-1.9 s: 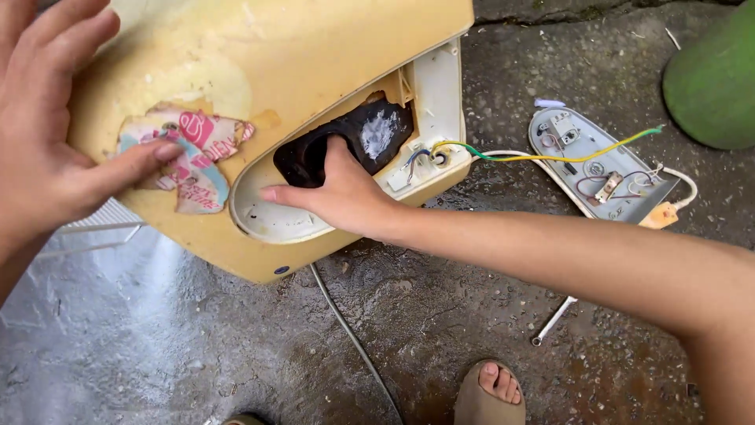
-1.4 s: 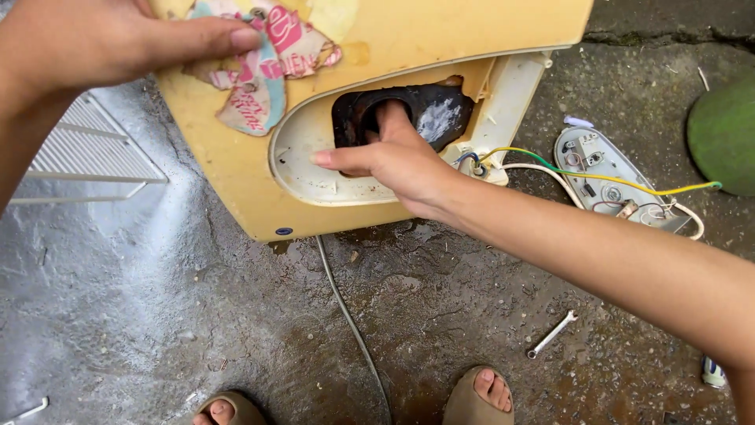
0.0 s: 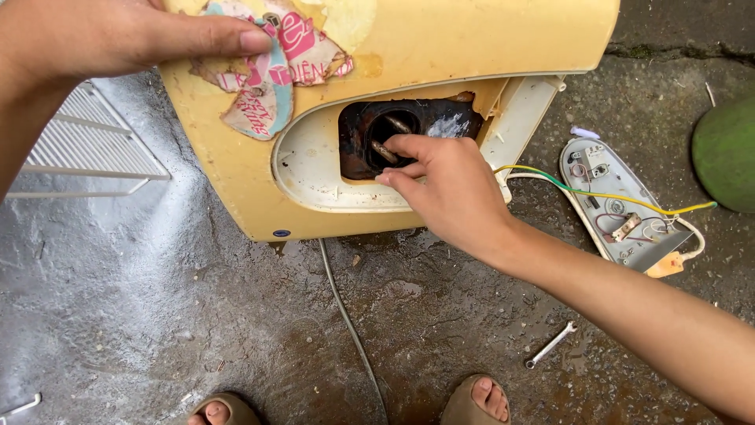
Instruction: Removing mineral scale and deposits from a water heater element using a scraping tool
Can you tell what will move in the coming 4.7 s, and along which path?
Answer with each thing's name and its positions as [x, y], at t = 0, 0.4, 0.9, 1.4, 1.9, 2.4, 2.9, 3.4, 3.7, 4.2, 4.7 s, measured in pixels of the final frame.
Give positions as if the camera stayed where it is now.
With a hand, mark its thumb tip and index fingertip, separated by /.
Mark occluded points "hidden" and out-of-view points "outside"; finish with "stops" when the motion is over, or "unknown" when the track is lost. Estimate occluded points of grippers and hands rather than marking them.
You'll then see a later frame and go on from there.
yellow water heater: [377, 83] [379, 84] [385, 77] [405, 94] [403, 88] [401, 81] [400, 81] [408, 82] [402, 84] stops
corroded looped heating element: [386, 144] [383, 144] [388, 136] [391, 146] [398, 130] [400, 132] [404, 121] [401, 136] [400, 135] hidden hidden
left hand: [253, 48]/[251, 29] [255, 44]/[248, 30] [262, 28]/[259, 15] [285, 53]/outside [293, 38]/outside [276, 7]/outside [274, 3]/outside outside [353, 36]/outside [424, 140]/[473, 103] [413, 127]/[425, 110]
right hand: [390, 181]/[385, 147] [393, 161]/[389, 146] [388, 149]/[392, 140] [395, 158]/[395, 147] [396, 148]/[399, 138] [396, 153]/[396, 152] [397, 132]/[391, 134] [400, 163]/[404, 137] [401, 166]/[432, 180] [404, 176]/[401, 185] [404, 189]/[395, 193]

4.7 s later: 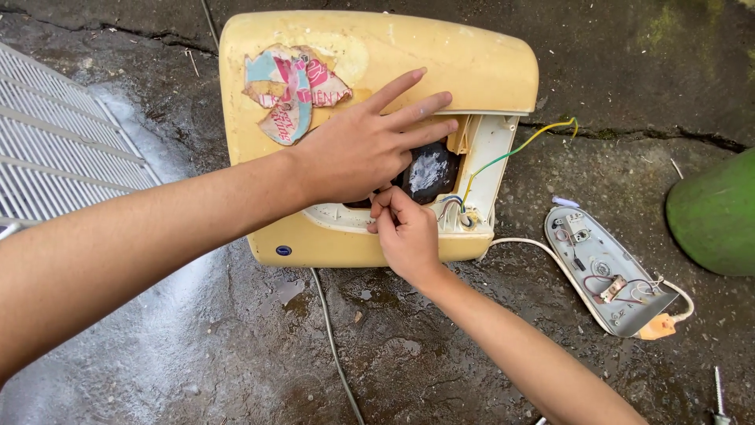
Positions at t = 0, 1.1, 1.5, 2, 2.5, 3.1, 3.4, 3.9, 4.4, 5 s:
yellow water heater: [373, 136] [373, 136] [373, 136] [373, 136] [381, 146] [371, 129] [367, 126] [369, 128] [360, 117] [370, 124]
corroded looped heating element: hidden [383, 186] [382, 186] [376, 183] [370, 181] [366, 165] [365, 150] [367, 155] [368, 153] [374, 165]
left hand: [385, 165]/[394, 154] [371, 183]/[397, 174] [371, 186]/[386, 174] [384, 172]/[410, 171] [340, 157]/[361, 151] [349, 175]/[358, 138] [348, 181]/[339, 153] [357, 187]/[341, 174] [369, 189]/[343, 184] [395, 191]/[356, 196]
right hand: [382, 214]/[374, 216] [393, 212]/[397, 187] [393, 207]/[401, 180] [408, 194]/[408, 194] [396, 190]/[404, 194] [388, 181]/[392, 176] [395, 170]/[400, 166] [392, 178]/[398, 175] [393, 185]/[387, 167] [398, 224]/[409, 158]

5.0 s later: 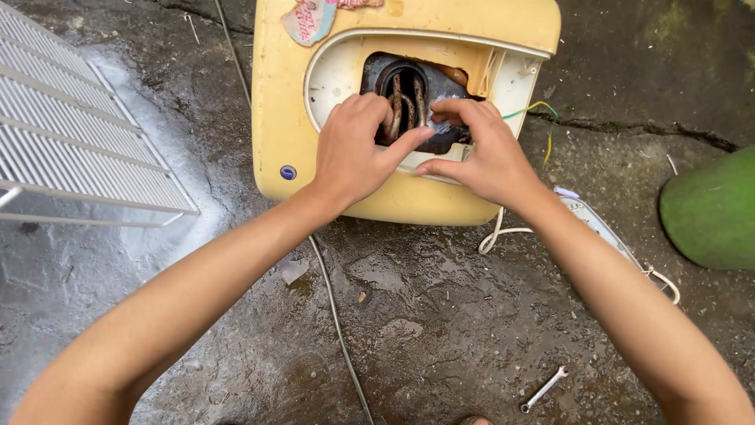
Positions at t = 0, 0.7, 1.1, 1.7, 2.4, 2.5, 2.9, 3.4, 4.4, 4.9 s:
yellow water heater: [401, 68] [405, 88] [401, 85] [395, 70] [404, 67] [406, 74] [418, 61] [416, 70] [420, 70] [412, 69]
corroded looped heating element: [405, 106] [406, 120] [406, 106] [414, 65] [408, 95] [408, 100] [417, 97] [429, 93] [430, 74] [424, 75]
left hand: [424, 133]/[384, 139] [433, 153]/[394, 162] [426, 130]/[400, 139] [435, 88]/[407, 104] [441, 118]/[389, 101] [435, 112]/[365, 61] [433, 103]/[395, 51] [430, 105]/[414, 71] [436, 84]/[415, 68] [431, 89]/[407, 68]
right hand: [420, 175]/[434, 109] [396, 201]/[424, 128] [426, 173]/[439, 121] [441, 93]/[436, 87] [463, 115]/[460, 99] [462, 124]/[457, 108] [484, 119]/[485, 99] [466, 165]/[487, 147] [422, 202]/[468, 145] [422, 203]/[464, 147]

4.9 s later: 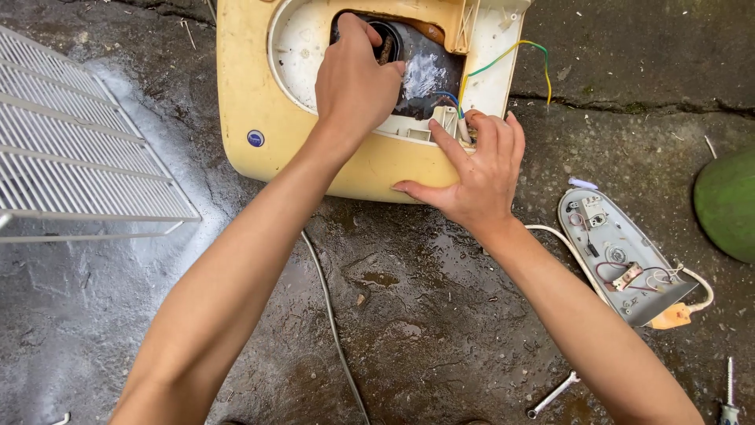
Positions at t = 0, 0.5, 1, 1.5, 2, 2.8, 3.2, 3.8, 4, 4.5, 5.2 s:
yellow water heater: [368, 42] [362, 47] [382, 46] [381, 47] [362, 45] [353, 52] [350, 49] [341, 42] [341, 45] [345, 34] [355, 34]
corroded looped heating element: [386, 50] [380, 40] [380, 52] [358, 64] [332, 113] [316, 149] [323, 149] [325, 144] [335, 122] [300, 94] [310, 100]
left hand: [395, 64]/[367, 43] [391, 73]/[374, 54] [392, 85]/[369, 66] [359, 101]/[338, 61] [338, 158]/[317, 114] [316, 178]/[292, 158] [323, 184]/[301, 170] [346, 187]/[303, 144] [380, 167]/[329, 63] [329, 69]/[314, 70] [317, 39]/[312, 44]
right hand: [392, 184]/[431, 122] [382, 166]/[421, 118] [391, 141]/[426, 100] [355, 184]/[396, 136] [366, 195]/[395, 149] [375, 201]/[407, 153] [360, 186]/[386, 143] [356, 115]/[354, 105] [357, 119]/[353, 106] [343, 171]/[362, 111] [343, 185]/[361, 122]

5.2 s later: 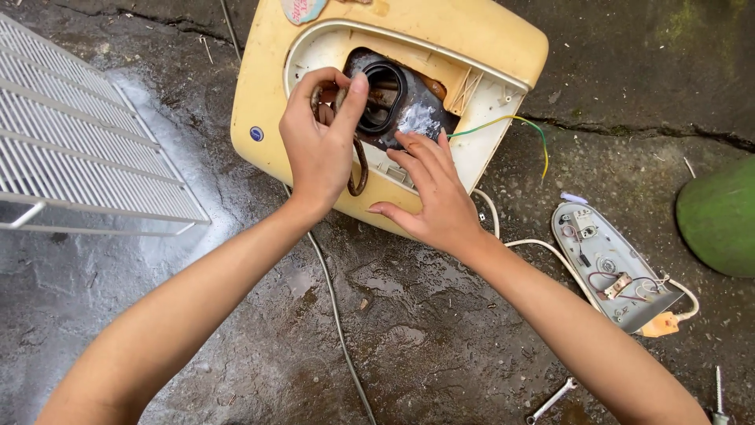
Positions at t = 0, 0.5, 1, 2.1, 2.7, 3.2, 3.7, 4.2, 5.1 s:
yellow water heater: [392, 76] [389, 91] [381, 104] [379, 98] [362, 102] [376, 88] [383, 95] [379, 96] [369, 89]
corroded looped heating element: [348, 136] [351, 159] [351, 182] [345, 180] [337, 156] [347, 158] [350, 178] [350, 180] [344, 179]
small silver wrench: [551, 400] [551, 400] [551, 400] [551, 400] [551, 400] [546, 372] [554, 368] [444, 215] [316, 122]
left hand: [360, 83]/[352, 84] [373, 178]/[354, 153] [377, 225]/[359, 194] [368, 205]/[359, 179] [365, 164]/[351, 140] [365, 181]/[350, 155] [370, 213]/[354, 187] [371, 217]/[355, 191] [367, 212]/[357, 187]
right hand: [368, 210]/[389, 152] [366, 227]/[376, 183] [369, 233]/[371, 197] [376, 226]/[372, 189] [570, 379]/[570, 392] [547, 378]/[548, 390] [564, 374]/[563, 388] [514, 271]/[494, 254] [397, 166]/[382, 156]

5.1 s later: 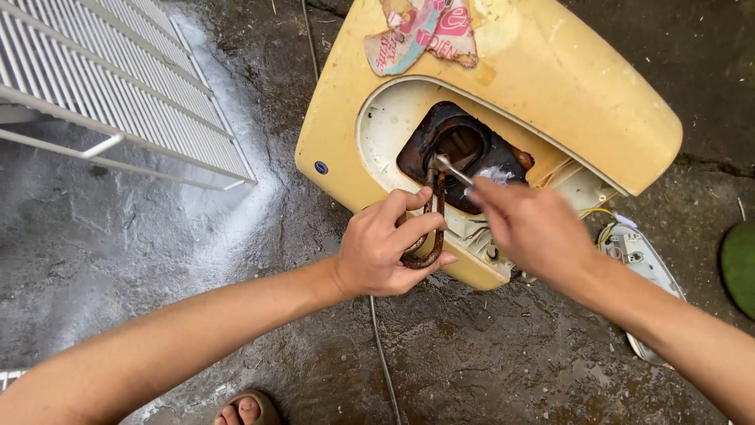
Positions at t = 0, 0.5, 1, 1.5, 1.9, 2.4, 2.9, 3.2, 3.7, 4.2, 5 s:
small silver wrench: [465, 179] [544, 123] [472, 183] [481, 171] [478, 185] [481, 169] [480, 170] [481, 174] [464, 185] [461, 186] [479, 162]
left hand: [451, 254]/[445, 225] [449, 258]/[442, 230] [446, 259]/[440, 230] [447, 258]/[440, 230] [450, 257]/[437, 225] [446, 257]/[439, 230] [450, 256]/[444, 228] [450, 256]/[444, 228] [448, 254]/[440, 228] [455, 252]/[446, 223] [455, 236]/[442, 206]
right hand: [486, 204]/[468, 188] [544, 141]/[536, 117] [491, 208]/[482, 189] [499, 187]/[489, 175] [501, 188]/[496, 187] [497, 168]/[506, 189] [487, 167]/[501, 189] [491, 174]/[498, 199] [477, 201]/[480, 196] [470, 196]/[468, 205] [492, 152]/[491, 162]

